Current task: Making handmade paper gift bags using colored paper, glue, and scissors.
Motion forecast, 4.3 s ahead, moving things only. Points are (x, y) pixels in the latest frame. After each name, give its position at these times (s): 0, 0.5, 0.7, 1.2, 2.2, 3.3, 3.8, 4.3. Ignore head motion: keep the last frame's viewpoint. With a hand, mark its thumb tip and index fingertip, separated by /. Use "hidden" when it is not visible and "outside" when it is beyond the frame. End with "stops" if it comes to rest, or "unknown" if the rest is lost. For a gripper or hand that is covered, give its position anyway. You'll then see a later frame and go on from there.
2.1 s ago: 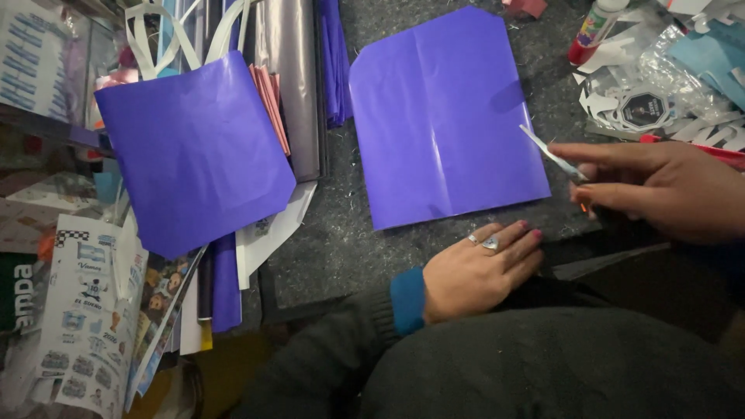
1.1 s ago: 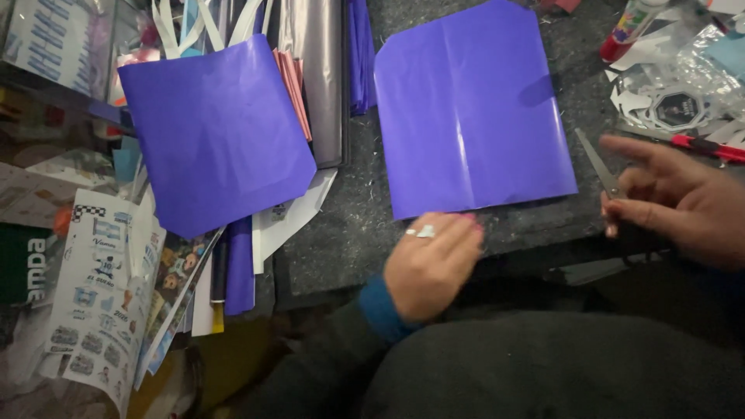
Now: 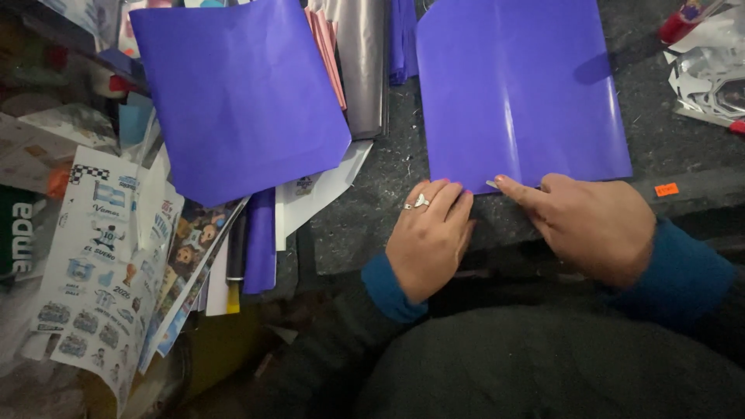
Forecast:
black-handled scissors: (495, 185) (491, 188) (491, 189) (493, 189) (496, 192) (586, 183) (580, 189) (575, 190)
right hand: (531, 216)/(495, 179) (532, 216)/(492, 183) (534, 219)/(493, 182) (536, 214)/(496, 183) (540, 229)/(497, 188) (618, 214)/(594, 176) (611, 220)/(585, 180) (630, 228)/(588, 184)

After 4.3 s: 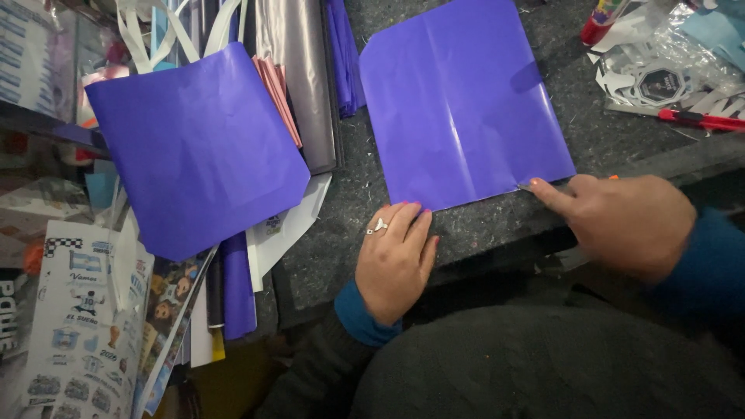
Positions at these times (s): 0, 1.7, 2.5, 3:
black-handled scissors: (525, 187) (607, 103) stops
left hand: (435, 238)/(428, 213) (380, 163)/(372, 164) (371, 171)/(377, 180) (360, 167)/(378, 178)

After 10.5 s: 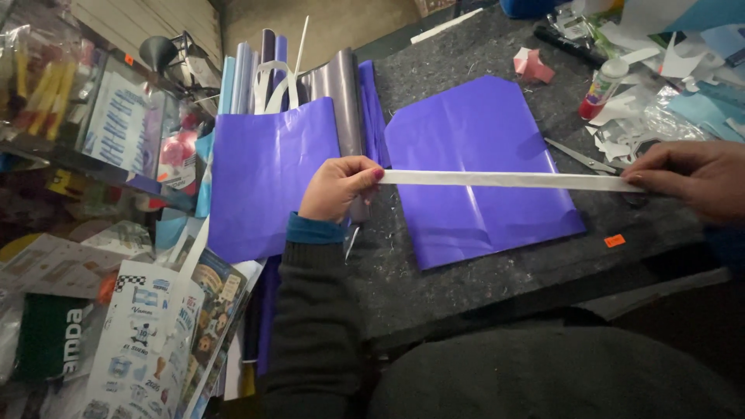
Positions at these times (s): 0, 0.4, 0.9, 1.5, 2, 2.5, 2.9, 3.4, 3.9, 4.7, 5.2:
black-handled scissors: (596, 165) (596, 165) (596, 165) (596, 165) (596, 165) (596, 165) (596, 165) (611, 176) (601, 172) (516, 236) (514, 224)
white paper strip: (503, 179) (502, 171) (513, 169) (512, 168) (505, 174) (491, 184) (408, 221) (378, 243) (360, 244) stops
left hand: (379, 170)/(382, 177) (377, 169)/(374, 168) (382, 173)/(375, 161) (379, 173)/(382, 165) (376, 175)/(381, 172) (436, 191)/(419, 148) (503, 221)/(510, 215) (482, 203)/(495, 223) (447, 172)/(478, 201) (447, 177)/(481, 202) (460, 185)/(486, 216)
right hand: (635, 178)/(629, 178) (640, 174)/(645, 170) (649, 168)/(658, 156) (642, 170)/(644, 168) (643, 168)/(641, 171) (591, 197)/(592, 194) (597, 190)/(588, 175) (632, 210)/(639, 192) (615, 195)/(604, 181) (558, 280)/(524, 262) (555, 265)/(521, 248)

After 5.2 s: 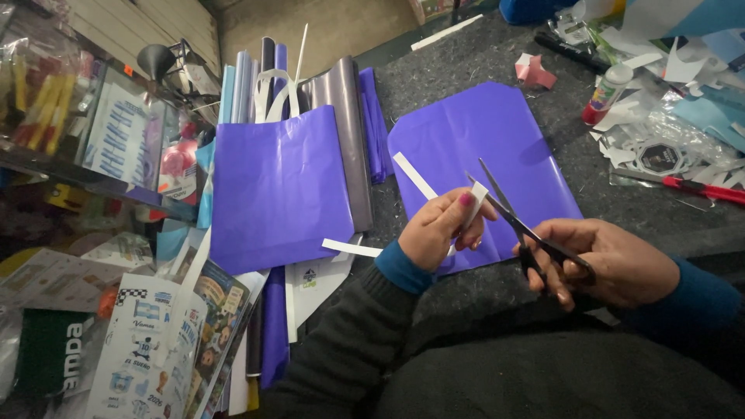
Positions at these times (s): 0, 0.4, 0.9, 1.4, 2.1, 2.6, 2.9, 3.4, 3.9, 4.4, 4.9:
black-handled scissors: (518, 226) (528, 234) (611, 164) (605, 151) stops
white paper strip: (368, 251) (372, 249) (383, 244) (408, 229) (502, 200) (484, 193) (480, 190) (500, 205) (499, 240) (557, 298) (554, 314)
white paper strip: hidden hidden (432, 190) (443, 193) (509, 198) (492, 191) (488, 193) (494, 199) stops
left hand: (463, 188)/(490, 218) (469, 196)/(481, 222) (482, 205)/(490, 222) (508, 229)/(510, 229) (475, 222)/(470, 204) (456, 203)/(462, 187) (450, 190)/(456, 179) (479, 202)/(494, 177) (458, 222)/(466, 191) (500, 279)/(510, 251) (509, 314)/(520, 295)
right hand: (561, 266)/(525, 250) (572, 267)/(542, 255) (625, 194)/(633, 174) (532, 233)/(528, 217) (626, 178)/(615, 188) (622, 178)/(614, 166) (621, 182)/(624, 165) (561, 243)/(553, 199) (602, 275)/(596, 269) (591, 314)/(588, 310) (589, 310)/(556, 277)

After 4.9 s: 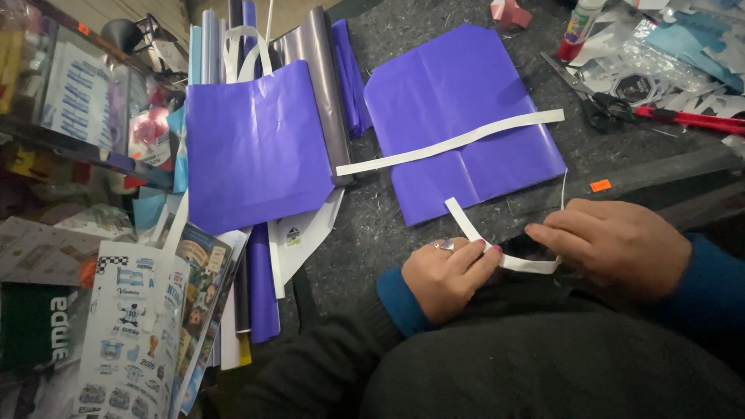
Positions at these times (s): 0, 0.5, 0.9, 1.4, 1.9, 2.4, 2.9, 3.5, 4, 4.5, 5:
white paper strip: (530, 267) (526, 273) (530, 285) (535, 295) (528, 299) (519, 307) (518, 308) (518, 304) (521, 296) (517, 291) (515, 283)
left hand: (484, 269)/(495, 250) (491, 281)/(496, 268) (481, 280)/(490, 265) (484, 279)/(485, 267) (481, 280)/(480, 271) (470, 278)/(469, 272) (466, 273)/(460, 272) (469, 270)/(463, 271) (476, 277)/(468, 264) (475, 273)/(472, 261) (472, 270)/(470, 256)
right hand: (565, 261)/(533, 230) (571, 225)/(550, 199) (566, 249)/(551, 224) (545, 263)/(529, 239) (551, 259)/(532, 235) (547, 262)/(526, 238) (536, 262)/(515, 241) (537, 261)/(516, 240) (539, 259)/(519, 237) (542, 254)/(521, 234) (537, 247)/(517, 229)

